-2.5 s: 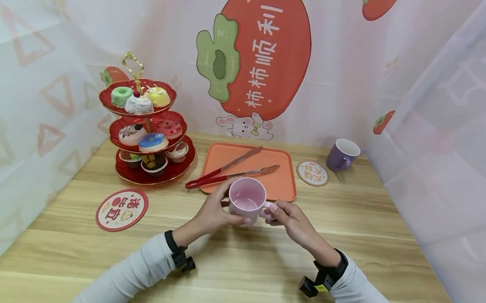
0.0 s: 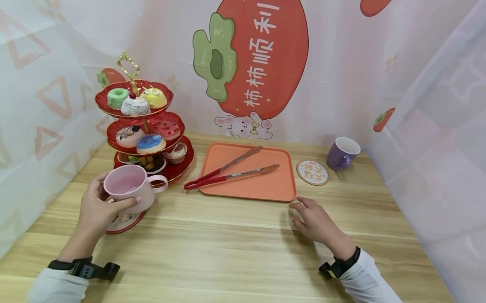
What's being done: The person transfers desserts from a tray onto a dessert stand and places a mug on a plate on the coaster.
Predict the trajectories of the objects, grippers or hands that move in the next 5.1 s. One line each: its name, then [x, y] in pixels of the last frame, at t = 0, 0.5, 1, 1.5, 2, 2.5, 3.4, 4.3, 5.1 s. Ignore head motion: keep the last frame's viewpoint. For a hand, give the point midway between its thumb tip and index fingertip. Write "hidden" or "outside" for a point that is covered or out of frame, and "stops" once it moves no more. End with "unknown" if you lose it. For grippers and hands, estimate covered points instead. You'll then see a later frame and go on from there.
pink mug: [129, 189] [114, 198] stops
left hand: [121, 185] [105, 192] [105, 195] [104, 195] [98, 185] [139, 191] [199, 217] [206, 221] [205, 221]

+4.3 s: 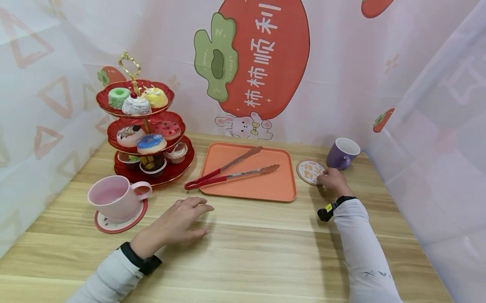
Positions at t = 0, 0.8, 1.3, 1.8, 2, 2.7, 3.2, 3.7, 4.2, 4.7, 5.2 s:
white coaster with orange lettering: [311, 173] [308, 172] [307, 174] [311, 172] [313, 172] [315, 171] [298, 177] [276, 185] [257, 194] [243, 200] [240, 200]
left hand: [207, 221] [205, 221] [204, 222] [204, 222] [204, 222] [204, 222] [203, 220] [209, 218] [217, 203] [223, 200] [220, 201]
right hand: [319, 176] [324, 171] [319, 175] [323, 172] [326, 172] [329, 173] [313, 177] [290, 181] [271, 191] [257, 198] [255, 199]

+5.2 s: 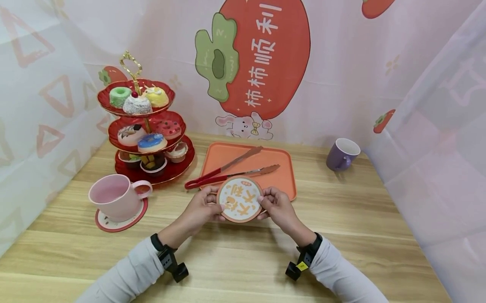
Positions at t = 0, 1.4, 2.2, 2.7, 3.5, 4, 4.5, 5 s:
white coaster with orange lettering: [240, 199] [204, 203] [180, 213] [180, 212] [183, 213] [173, 208] stops
left hand: [220, 200] [180, 203] [154, 211] [152, 206] [155, 209] [167, 208] [187, 212] [198, 217]
right hand: [255, 198] [277, 201] [286, 206] [289, 206] [288, 208] [289, 203] [299, 191] [316, 181]

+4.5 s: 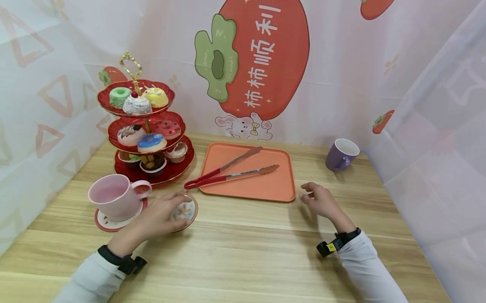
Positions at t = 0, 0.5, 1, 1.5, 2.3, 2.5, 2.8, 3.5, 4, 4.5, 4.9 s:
purple mug: [342, 155] [342, 155] [342, 155] [342, 155] [341, 155] [342, 156] [340, 156] [336, 156] [318, 157] [295, 161] [281, 167]
left hand: [186, 212] [198, 217] [204, 222] [204, 225] [203, 225] [202, 225] [202, 226] [202, 227] [201, 224] stops
right hand: [298, 191] [315, 181] [337, 173] [342, 165] [342, 164] [343, 164] [344, 165] [343, 166] [328, 170] [310, 175] [297, 182]

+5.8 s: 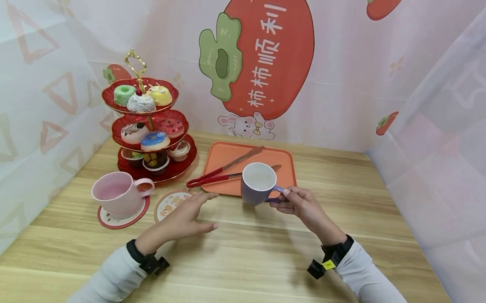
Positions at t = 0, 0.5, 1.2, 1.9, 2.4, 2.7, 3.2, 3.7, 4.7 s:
purple mug: [258, 183] [243, 193] [235, 197] [234, 198] [232, 197] [225, 196] [207, 195] [186, 194] [172, 197]
left hand: [214, 211] [222, 197] [228, 195] [228, 196] [226, 194] [219, 194] [198, 192] [179, 190] [163, 195]
right hand: [277, 195] [265, 204] [257, 206] [257, 206] [256, 203] [259, 207] [271, 208] [275, 208] [276, 210]

